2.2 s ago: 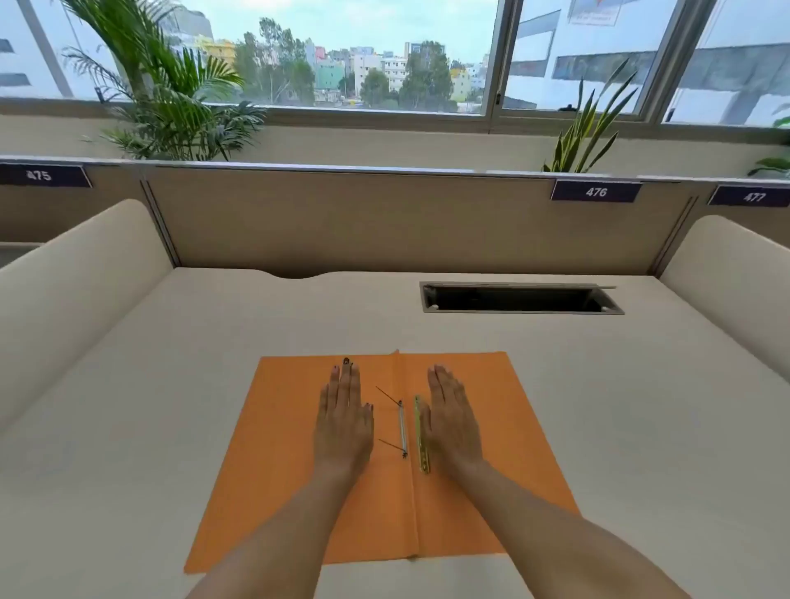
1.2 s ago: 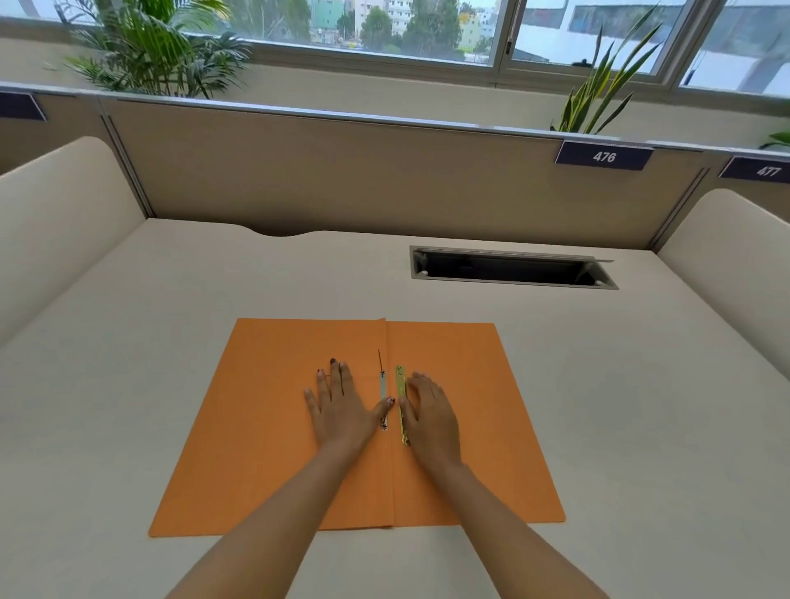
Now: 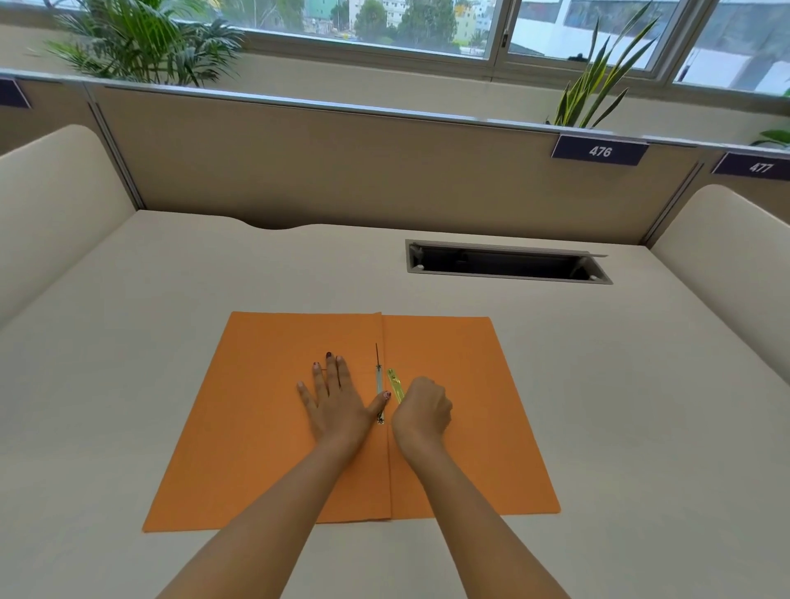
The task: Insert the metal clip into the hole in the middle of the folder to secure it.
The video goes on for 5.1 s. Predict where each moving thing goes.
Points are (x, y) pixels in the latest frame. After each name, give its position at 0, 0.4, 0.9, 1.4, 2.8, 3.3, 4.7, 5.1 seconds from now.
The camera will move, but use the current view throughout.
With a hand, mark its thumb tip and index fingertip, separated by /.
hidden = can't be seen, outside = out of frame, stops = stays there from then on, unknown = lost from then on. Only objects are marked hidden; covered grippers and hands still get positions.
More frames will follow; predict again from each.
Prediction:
gold metal clip bar: (399, 393) (401, 393) (402, 397) (405, 399) (375, 375) (378, 385) (381, 376) (377, 381)
left hand: (386, 388)/(334, 354) (387, 387)/(333, 355) (387, 387)/(334, 354) (386, 388)/(334, 355) (372, 367)/(374, 356) (367, 371)/(371, 356) (378, 402)/(381, 410) (377, 397)/(382, 408)
right hand: (415, 403)/(410, 406) (424, 410)/(412, 412) (427, 406)/(422, 401) (435, 412)/(429, 412) (380, 384)/(381, 383) (379, 391)/(382, 393) (381, 384)/(387, 385) (375, 386)/(382, 391)

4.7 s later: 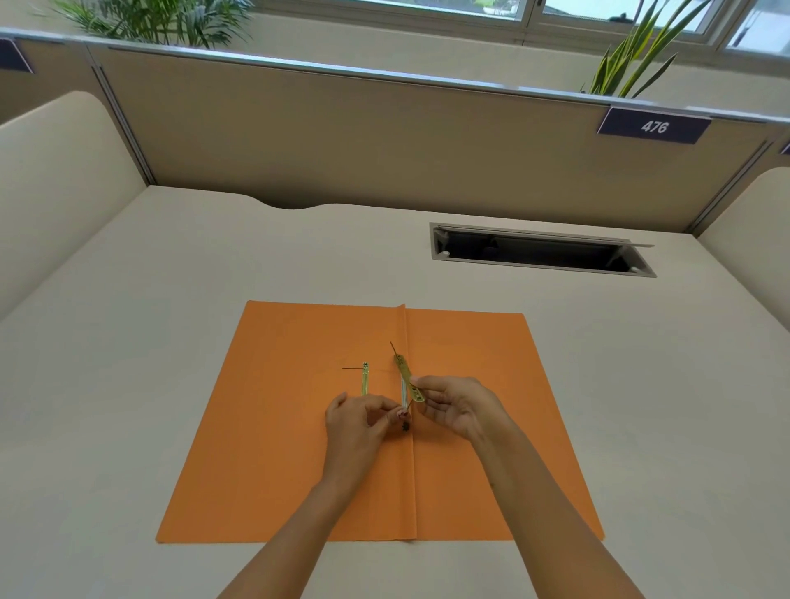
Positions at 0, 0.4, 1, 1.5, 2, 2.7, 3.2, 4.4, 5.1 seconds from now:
gold metal clip bar: (409, 378) (404, 383) (403, 383) (401, 390) (405, 397) stops
left hand: (405, 405)/(408, 415) (403, 400)/(409, 413) (399, 401)/(407, 412) (388, 403)/(400, 404) (393, 396)/(398, 366) (410, 402)/(408, 370) stops
right hand: (408, 386)/(415, 388) (401, 388)/(408, 393) (401, 388)/(407, 394) (399, 396)/(405, 402) (402, 399)/(411, 408) (414, 379)/(418, 379) (406, 363)/(405, 361) (410, 353)/(411, 349) (409, 341)/(408, 340)

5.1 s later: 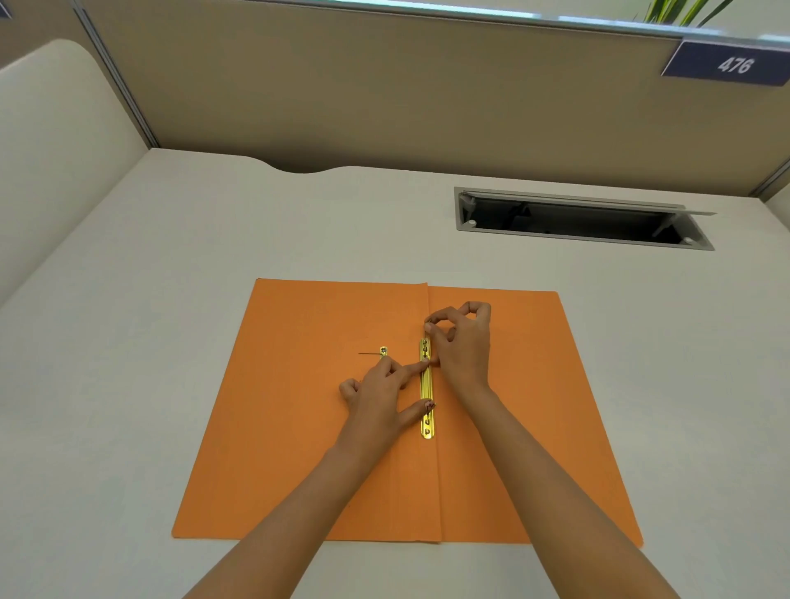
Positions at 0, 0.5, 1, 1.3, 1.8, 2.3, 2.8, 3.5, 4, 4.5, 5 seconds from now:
left hand: (433, 398)/(429, 358) (434, 397)/(429, 359) (435, 394)/(429, 360) (428, 392)/(429, 361) (436, 396)/(428, 361) (436, 398)/(429, 363) (416, 387)/(427, 363) (437, 398)/(429, 362) (437, 397)/(429, 363) (434, 394)/(428, 362) (427, 405)/(427, 361)
right hand: (430, 325)/(430, 323) (428, 327)/(427, 321) (444, 377)/(435, 388) (423, 408)/(425, 411) (440, 424)/(434, 419) (443, 423)/(433, 426) (412, 472)/(410, 467) (446, 464)/(438, 459) (441, 484)/(429, 478) (450, 428)/(439, 400) (437, 403)/(430, 379)

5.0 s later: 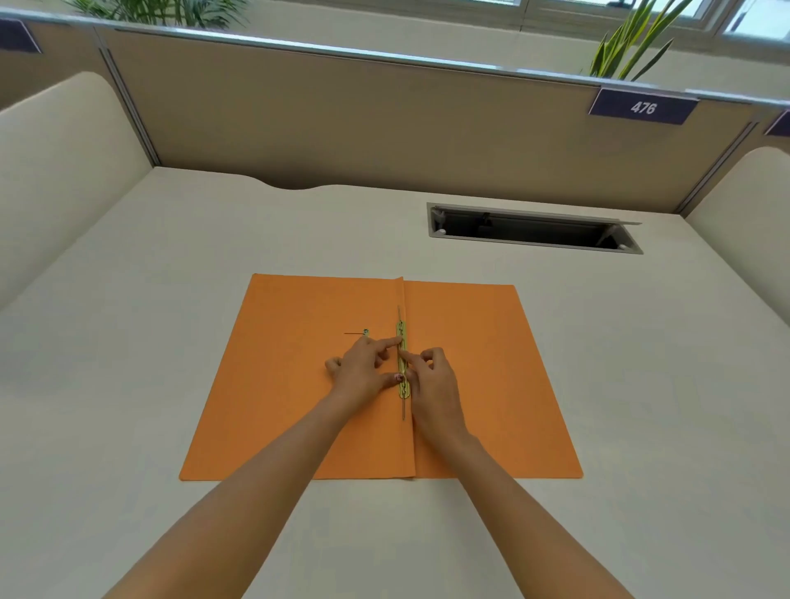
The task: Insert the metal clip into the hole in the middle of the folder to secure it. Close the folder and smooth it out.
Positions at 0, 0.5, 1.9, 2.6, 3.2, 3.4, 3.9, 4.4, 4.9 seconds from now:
orange paper folder: (388, 374) (388, 374) (399, 369) (496, 349) (483, 376) (479, 377) (468, 378) (430, 315) (387, 220)
left hand: (403, 372)/(403, 336) (318, 382)/(279, 355) (305, 295)/(316, 279) (444, 378)/(449, 357) (421, 391)/(409, 366) (423, 391)/(403, 363) (406, 375)/(380, 364) (367, 325)/(352, 302) (331, 236)/(315, 221)
right hand: (412, 369)/(406, 351) (428, 364)/(418, 353) (456, 346)/(444, 339) (602, 280)/(553, 299) (539, 380)/(566, 369) (530, 389)/(561, 387) (520, 384)/(553, 384) (489, 323)/(510, 314) (440, 231)/(456, 226)

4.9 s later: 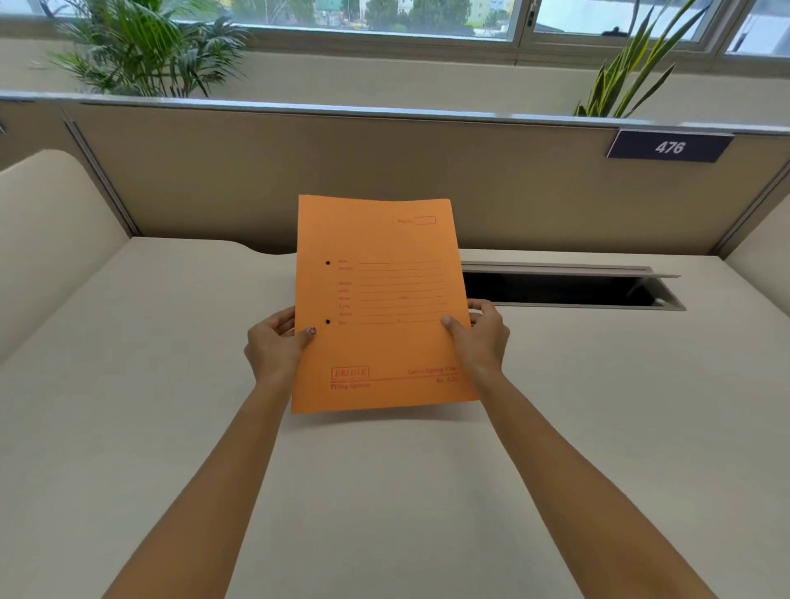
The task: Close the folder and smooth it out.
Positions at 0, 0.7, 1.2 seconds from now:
left hand: (315, 328)/(297, 308) (314, 314)/(301, 302) (324, 371)/(315, 338)
right hand: (446, 312)/(465, 303) (425, 313)/(434, 305) (398, 365)/(414, 323)

